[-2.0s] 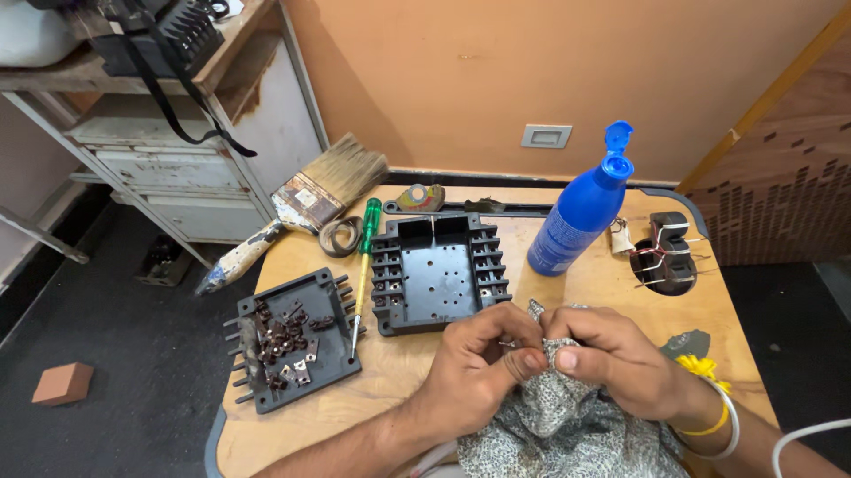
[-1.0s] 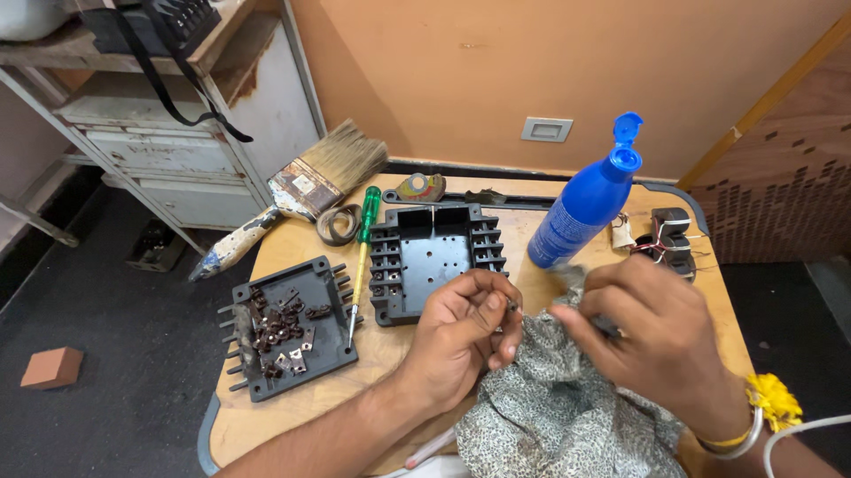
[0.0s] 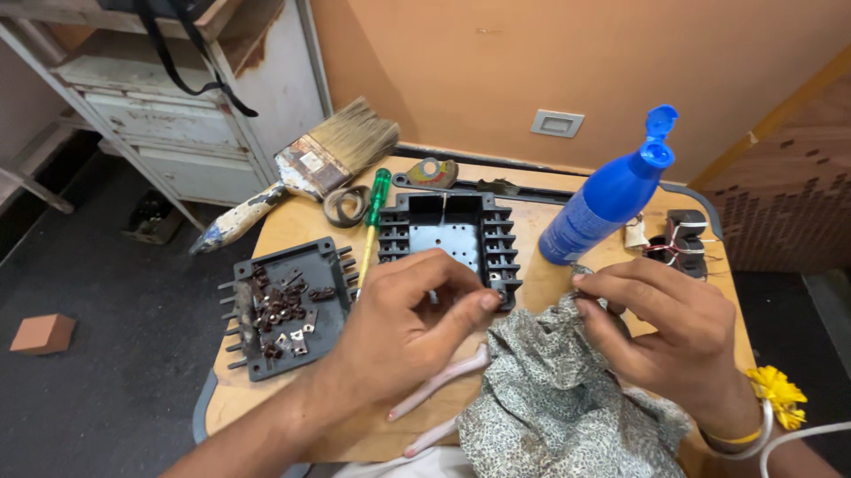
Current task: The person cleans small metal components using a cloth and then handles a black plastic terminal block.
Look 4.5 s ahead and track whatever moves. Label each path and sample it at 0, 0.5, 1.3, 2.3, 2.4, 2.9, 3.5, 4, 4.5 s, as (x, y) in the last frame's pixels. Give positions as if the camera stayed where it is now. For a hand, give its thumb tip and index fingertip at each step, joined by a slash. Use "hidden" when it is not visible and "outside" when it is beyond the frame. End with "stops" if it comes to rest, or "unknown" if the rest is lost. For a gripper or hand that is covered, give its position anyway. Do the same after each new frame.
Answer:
small metal contact plate: (497, 297) hidden hidden hidden hidden (501, 307) (493, 312) (487, 302) (538, 319)
small metal contact plate: (578, 291) (532, 296) (536, 283) (521, 276) (520, 275) (516, 278) (495, 281) (494, 278) hidden
left hand: (487, 304)/(475, 301) (507, 319)/(490, 297) (503, 310)/(493, 293) (500, 318)/(490, 304) (502, 320)/(490, 304) (502, 319)/(490, 302) (487, 325)/(479, 308) (487, 313)/(480, 300) (524, 332)/(526, 312)
right hand: (581, 301)/(584, 278) (533, 314)/(534, 292) (542, 293)/(540, 280) (532, 279)/(526, 263) (536, 285)/(529, 269) (529, 291)/(523, 275) (512, 300)/(503, 282) (557, 303)/(549, 271) (674, 374)/(699, 332)

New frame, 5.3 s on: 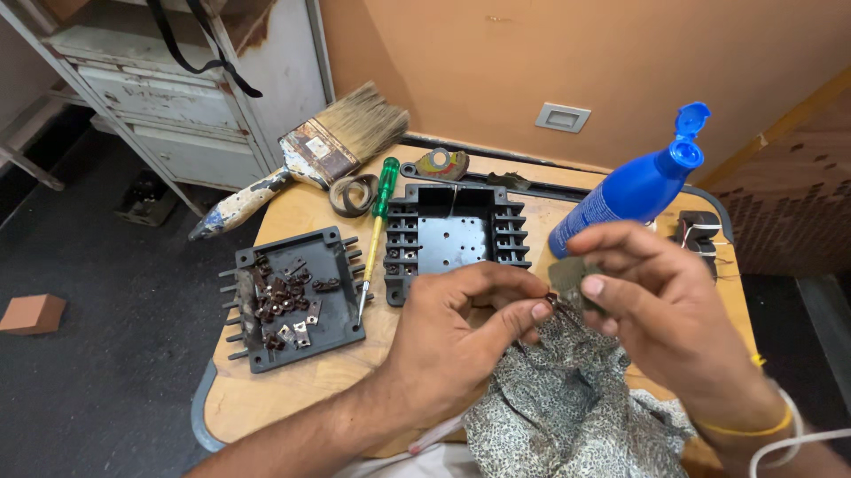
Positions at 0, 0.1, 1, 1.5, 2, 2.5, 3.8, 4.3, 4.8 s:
dark green abrasive piece: (572, 279) (569, 284) (574, 284) (584, 284) (581, 299) (580, 284) (580, 302) (579, 289) (574, 296)
small metal contact plate: (551, 299) (550, 296) (548, 289) (531, 285) (523, 292) (546, 288) (554, 281) hidden hidden
left hand: (542, 311)/(544, 296) (535, 304)/(543, 289) (537, 301)/(542, 294) (519, 296)/(514, 307) (512, 295)/(502, 309) (532, 297)/(535, 267) (539, 284)/(526, 255) (566, 308)/(563, 267) (559, 312)/(554, 272)
right hand: (589, 286)/(574, 244) (585, 287)/(563, 257) (571, 290)/(561, 294) (589, 297)/(587, 275) (578, 304)/(577, 267) (585, 298)/(572, 307) (595, 283)/(599, 318) (594, 275)/(599, 310) (589, 278)/(583, 306)

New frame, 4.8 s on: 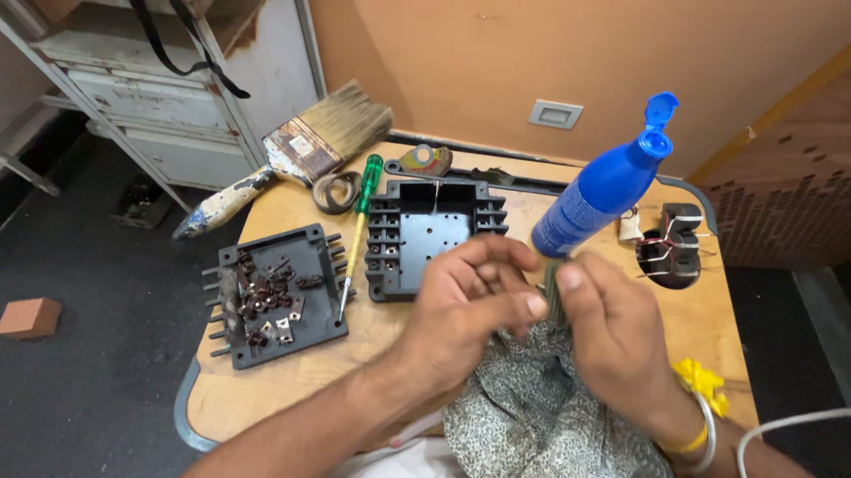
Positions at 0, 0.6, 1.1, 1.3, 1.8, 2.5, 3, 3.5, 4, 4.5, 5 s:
dark green abrasive piece: (553, 289) (545, 283) (578, 284) (558, 290) (548, 299) (547, 295) (537, 285) (539, 279) (547, 278) (553, 276) (550, 303)
small metal contact plate: hidden (537, 291) (516, 262) (525, 272) (535, 295) hidden hidden (537, 312) (552, 319) (556, 313) (532, 288)
left hand: (536, 306)/(533, 267) (528, 299)/(518, 265) (501, 267)/(482, 245) (509, 276)/(492, 254) (521, 299)/(498, 273) (519, 294)/(499, 271) (516, 289)/(488, 267) (522, 298)/(491, 275) (538, 312)/(507, 292) (539, 313)/(504, 297) (517, 290)/(476, 283)
right hand: (567, 272)/(562, 300) (561, 271)/(554, 301) (590, 260)/(584, 303) (575, 269)/(572, 309) (564, 276)/(561, 311) (560, 280)/(556, 314) (553, 270)/(548, 301) (553, 261)/(551, 297) (558, 262)/(553, 298) (559, 262)/(551, 295) (567, 280)/(561, 313)

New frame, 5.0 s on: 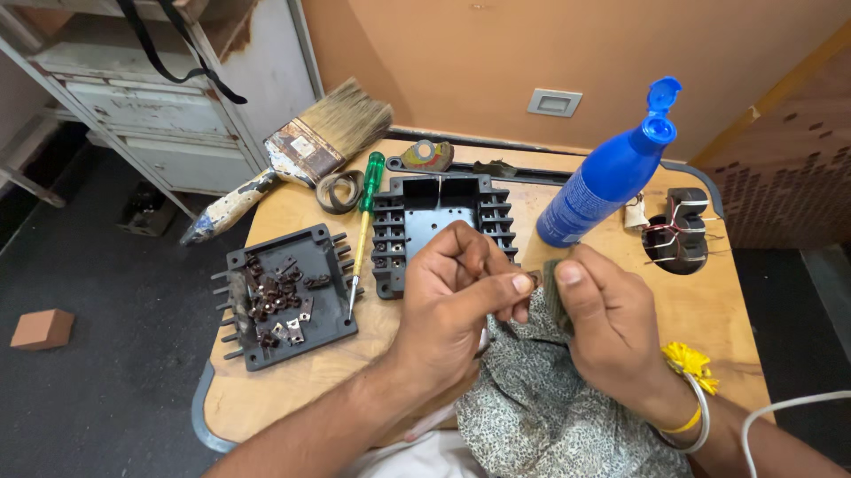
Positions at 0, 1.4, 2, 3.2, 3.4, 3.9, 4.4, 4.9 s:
dark green abrasive piece: (553, 292) (540, 285) (549, 301) (586, 276) (582, 271) (586, 260) (582, 256) (572, 283)
small metal contact plate: (535, 278) (528, 286) (539, 289) (539, 274) (540, 280) (561, 287) (563, 288) (545, 279)
left hand: (519, 280)/(478, 275) (518, 287)/(469, 285) (524, 292)/(475, 293) (523, 283)/(482, 291) (525, 286)/(483, 298) (518, 290)/(528, 285) (543, 294)/(555, 290) (524, 282)/(537, 278)
right hand: (570, 268)/(565, 302) (554, 266)/(557, 296) (567, 280)/(560, 314) (556, 294)/(562, 266) (544, 296)/(563, 263) (569, 302)/(564, 271) (577, 296)/(560, 267) (593, 287)/(581, 263)

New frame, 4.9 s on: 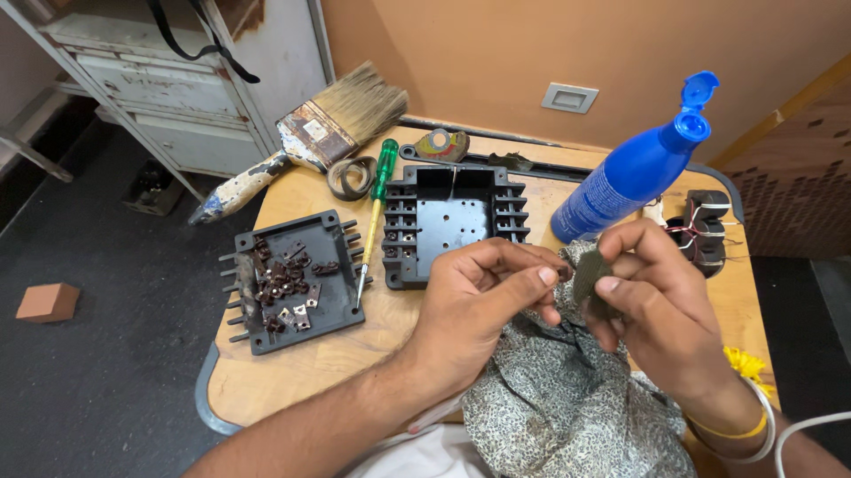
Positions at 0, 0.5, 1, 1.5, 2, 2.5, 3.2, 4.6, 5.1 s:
dark green abrasive piece: (590, 279) (571, 285) (570, 262) (596, 254) (565, 289) (566, 287) (573, 269) (576, 283) (564, 283)
small metal contact plate: (565, 274) (558, 267) (566, 284) (566, 278) (555, 274) (555, 275) (568, 296) hidden hidden
left hand: (544, 276)/(556, 272) (545, 272)/(554, 271) (551, 283)/(558, 280) (547, 281)/(554, 277) (545, 279)/(550, 276) (543, 278)/(548, 275) (550, 293)/(555, 291) (553, 297)/(555, 296) (545, 286)/(549, 283)
right hand: (613, 284)/(601, 258) (586, 264)/(590, 265) (592, 243)/(603, 249) (621, 234)/(631, 239) (589, 264)/(606, 266) (588, 266)/(608, 267) (590, 253)/(610, 258) (595, 262)/(612, 266) (582, 266)/(602, 268)

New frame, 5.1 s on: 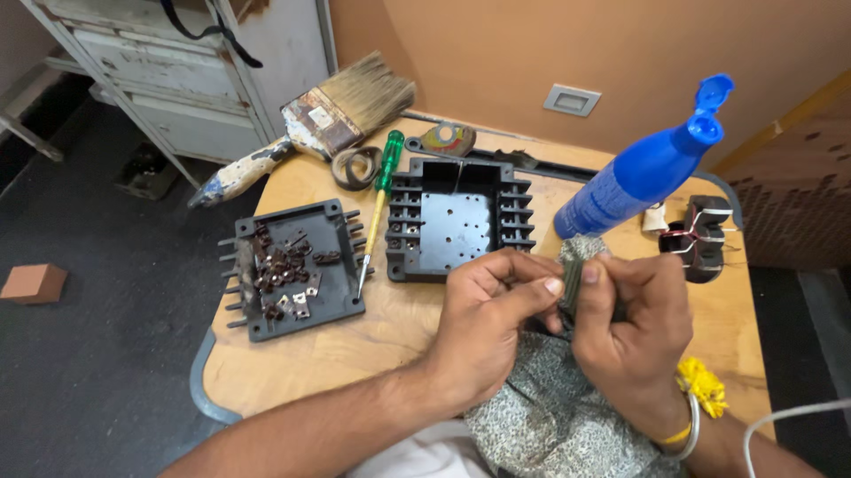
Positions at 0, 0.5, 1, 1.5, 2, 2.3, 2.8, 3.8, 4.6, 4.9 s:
dark green abrasive piece: (572, 281) (572, 267) (568, 283) (571, 274) (572, 280) (571, 265) (649, 315) (639, 315) (593, 291) (577, 276)
left hand: (554, 284)/(558, 281) (561, 298)/(561, 298) (546, 277)/(552, 277) (556, 288)/(560, 286) (549, 279)/(556, 274) (560, 291)/(566, 287) (578, 313)/(576, 295) (572, 296)/(588, 288) (579, 316)/(583, 309) (572, 306)/(570, 304)
right hand: (591, 265)/(610, 268) (589, 253)/(607, 257) (589, 265)/(608, 269) (591, 259)/(607, 262) (592, 262)/(612, 266) (591, 239)/(606, 245) (608, 325)/(617, 275) (675, 303)/(642, 274) (617, 270)/(621, 271) (598, 260)/(605, 266)

